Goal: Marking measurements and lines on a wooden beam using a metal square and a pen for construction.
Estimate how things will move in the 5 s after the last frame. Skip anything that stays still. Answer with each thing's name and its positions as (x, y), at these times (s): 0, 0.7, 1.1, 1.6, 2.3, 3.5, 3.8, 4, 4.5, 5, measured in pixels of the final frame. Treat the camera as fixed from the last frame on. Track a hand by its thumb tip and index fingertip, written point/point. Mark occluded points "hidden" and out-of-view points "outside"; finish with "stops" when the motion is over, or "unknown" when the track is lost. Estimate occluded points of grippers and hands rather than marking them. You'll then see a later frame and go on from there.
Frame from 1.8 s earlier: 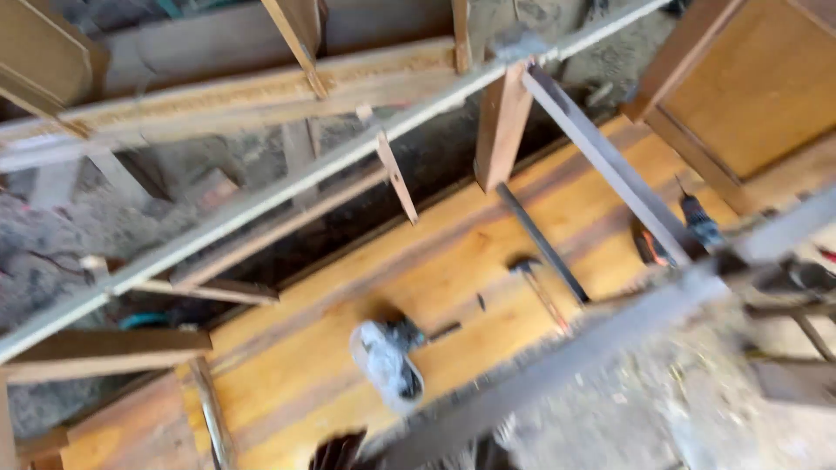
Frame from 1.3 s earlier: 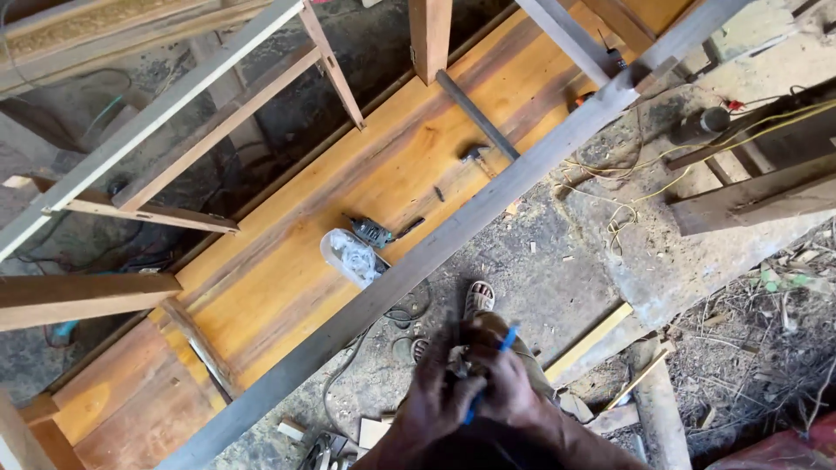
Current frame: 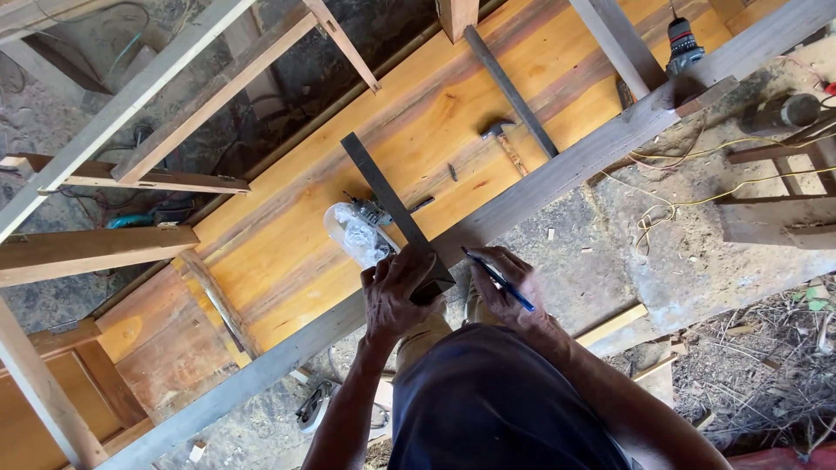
metal try square: (392, 205) (390, 200) (389, 199) (388, 195) (389, 196) (240, 326) (116, 404) (145, 383) stops
blue pen: (499, 279) (475, 267) (459, 265) (473, 275) (461, 262) (472, 310) (279, 398) (202, 445) (195, 460) (207, 462)
left hand: (440, 296)/(434, 258) (441, 296)/(433, 256) (439, 295)/(433, 256) (440, 291)/(434, 258) (440, 291)/(434, 258) (297, 408)/(277, 392) (182, 467)/(157, 449) (181, 458)/(162, 439) (179, 461)/(162, 441) (185, 456)/(164, 438)
right hand: (474, 262)/(466, 252) (453, 255)/(450, 248) (437, 254)/(432, 248) (456, 268)/(449, 267) (443, 257)/(439, 259) (444, 293)/(441, 286) (264, 384)/(255, 379) (194, 432)/(176, 428) (190, 460)/(173, 458) (199, 460)/(187, 455)

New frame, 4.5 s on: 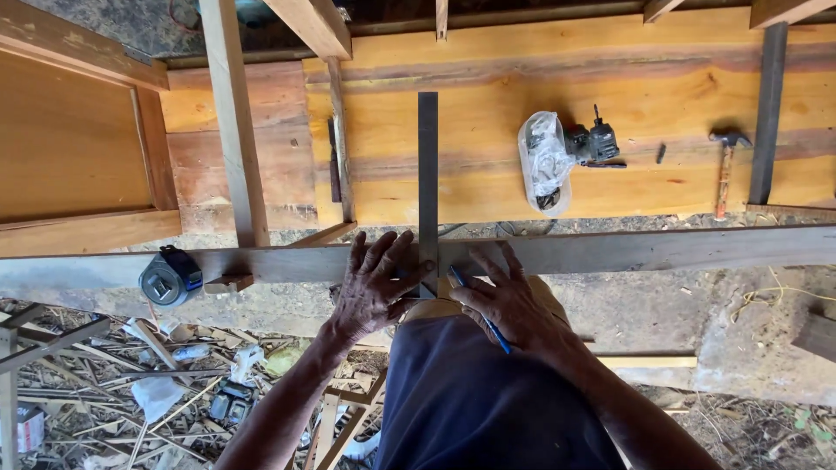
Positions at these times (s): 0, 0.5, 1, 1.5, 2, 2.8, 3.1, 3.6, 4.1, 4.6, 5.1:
metal try square: (428, 187) (428, 185) (428, 186) (428, 186) (426, 189) (424, 200) (422, 199) (427, 193) (412, 217) (401, 227) (428, 175)
blue pen: (481, 311) (474, 317) (476, 289) (464, 274) (450, 299) (458, 289) (458, 293) (495, 317) (605, 275) (567, 261) (569, 197)
left hand: (422, 297)/(432, 268) (421, 295)/(434, 265) (419, 293)/(432, 265) (421, 292)/(432, 266) (421, 289)/(427, 269) (415, 296)/(430, 265) (414, 295)/(431, 265) (418, 294)/(430, 265) (321, 277)/(340, 267) (299, 256)/(314, 250) (467, 190)/(462, 140)
right hand: (464, 306)/(449, 294) (456, 309)/(447, 298) (453, 279)/(445, 258) (442, 265)/(439, 254) (436, 286)/(434, 281) (436, 267)/(429, 260) (440, 277)/(433, 267) (460, 304)/(451, 292) (588, 244)/(582, 225) (540, 248)/(540, 204) (529, 164)/(524, 161)

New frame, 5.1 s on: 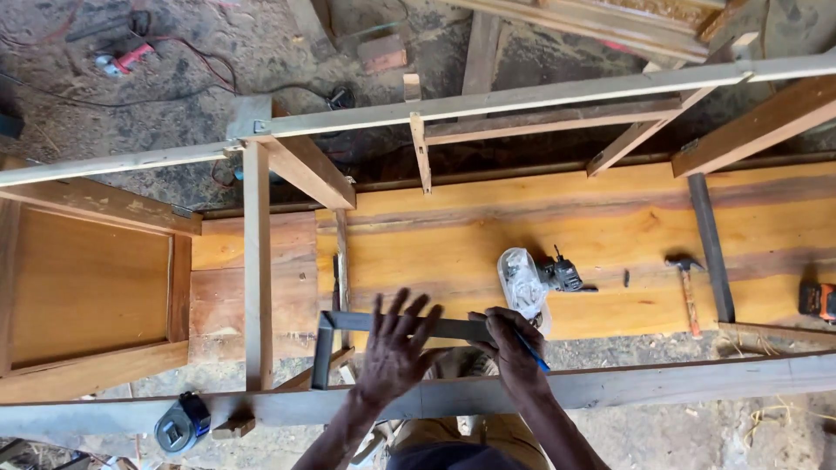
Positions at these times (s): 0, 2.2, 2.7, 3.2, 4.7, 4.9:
metal try square: (411, 326) (359, 143) (346, 400) (335, 412) (332, 416) (329, 418)
blue pen: (525, 343) (545, 374) (520, 372) (486, 425) (493, 419) (495, 417)
left hand: (441, 341)/(434, 304) (398, 149)/(398, 136) (389, 402)/(399, 388) (383, 418)/(387, 398) stops
right hand: (490, 317)/(487, 313) (512, 375)/(519, 365) (508, 354)/(504, 339) (459, 403)/(452, 389) (463, 399)/(459, 392) (465, 399)/(462, 392)

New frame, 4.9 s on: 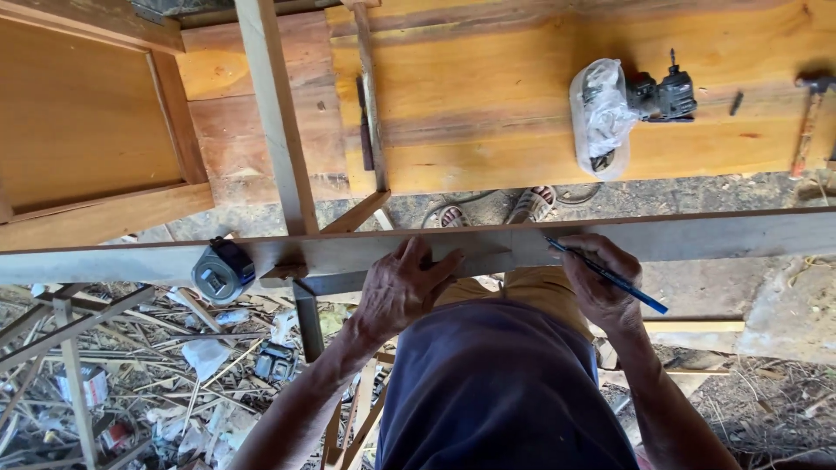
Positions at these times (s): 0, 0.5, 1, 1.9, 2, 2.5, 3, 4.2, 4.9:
metal try square: (392, 274) (393, 257) (394, 254) (396, 252) (396, 253) (394, 253) (378, 237) (485, 302) (485, 304)
blue pen: (606, 274) (595, 278) (584, 278) (544, 287) (542, 285) (541, 284) (527, 286) (545, 287) (526, 280)
left hand: (453, 277)/(459, 259) (445, 259)/(453, 239) (448, 256)/(460, 233) (447, 253)/(461, 231) (448, 254)/(462, 231) (448, 254)/(461, 230) (479, 268)/(479, 248) (484, 228)/(477, 204) (488, 228)/(478, 207)
right hand: (563, 253)/(560, 244) (558, 250)/(552, 234) (557, 249)/(546, 225) (505, 268)/(509, 268) (501, 267)/(507, 267) (500, 265)/(500, 260) (508, 262)/(494, 252) (521, 269)/(514, 255) (503, 259)/(501, 246)

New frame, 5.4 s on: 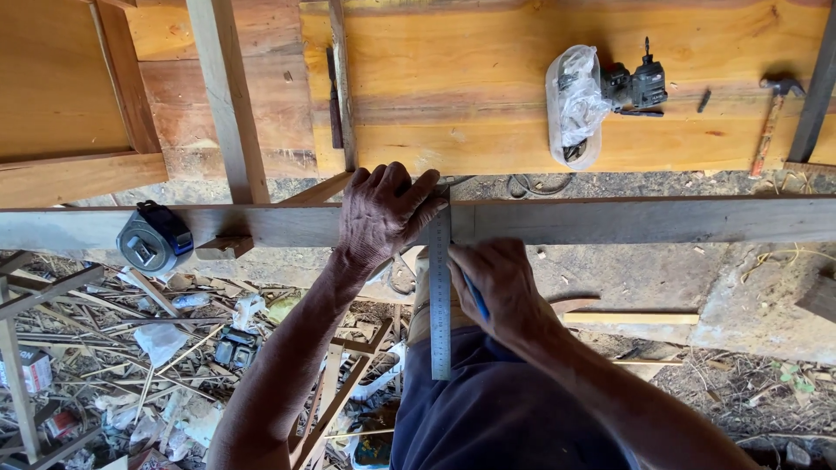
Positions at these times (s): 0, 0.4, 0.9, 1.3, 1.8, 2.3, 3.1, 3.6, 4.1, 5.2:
metal try square: (440, 277) (439, 275) (447, 185) (815, 189) (828, 208) (775, 215) outside (835, 215) outside outside
blue pen: (472, 286) (474, 266) (711, 307) outside outside outside outside outside outside outside
left hand: (445, 195)/(436, 174) (444, 192)/(434, 172) (378, 106)/(377, 96) (715, 157)/(734, 107) (772, 227)/(751, 198) (721, 231)/(708, 207) (781, 220)/(773, 198) (771, 227)/(769, 202) (788, 231)/(785, 205) (787, 231)/(789, 204)
right hand: (453, 259)/(447, 253) (450, 237)/(445, 234) (680, 274)/(670, 260) outside outside outside outside outside outside outside

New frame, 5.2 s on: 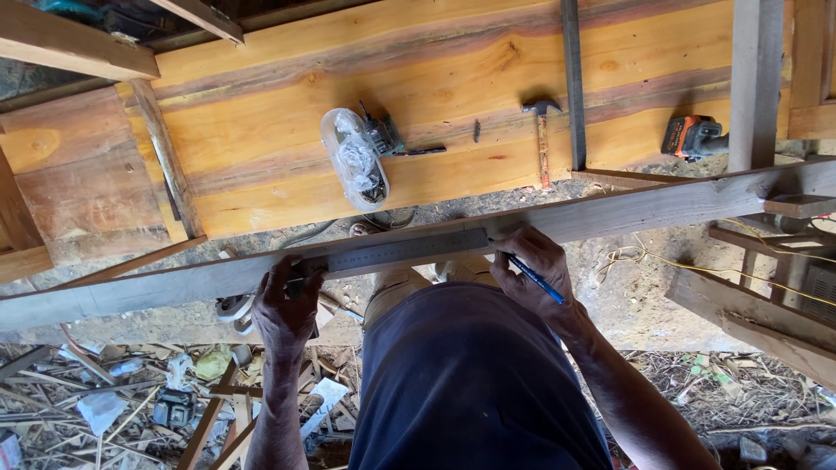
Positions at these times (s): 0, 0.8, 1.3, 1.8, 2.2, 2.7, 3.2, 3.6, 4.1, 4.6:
metal try square: (396, 251) (484, 295) (490, 296) (493, 291) (493, 290) (492, 291) (492, 290) (491, 291) (491, 291) (484, 291)
blue pen: (528, 272) (559, 377) (543, 325) (516, 285) (513, 283) (509, 273) (514, 272) (503, 275) (516, 296) (510, 299)
left hand: (324, 273)/(300, 255) (464, 224)/(476, 194) stops
right hand: (502, 251)/(493, 251) (550, 340)/(548, 336) (529, 292)/(528, 288) (497, 259)/(501, 253) (496, 257)/(499, 253) (495, 248)/(496, 240) (497, 248)/(499, 239) (489, 246)/(486, 237) (496, 264)/(488, 264) (494, 280)/(488, 279)

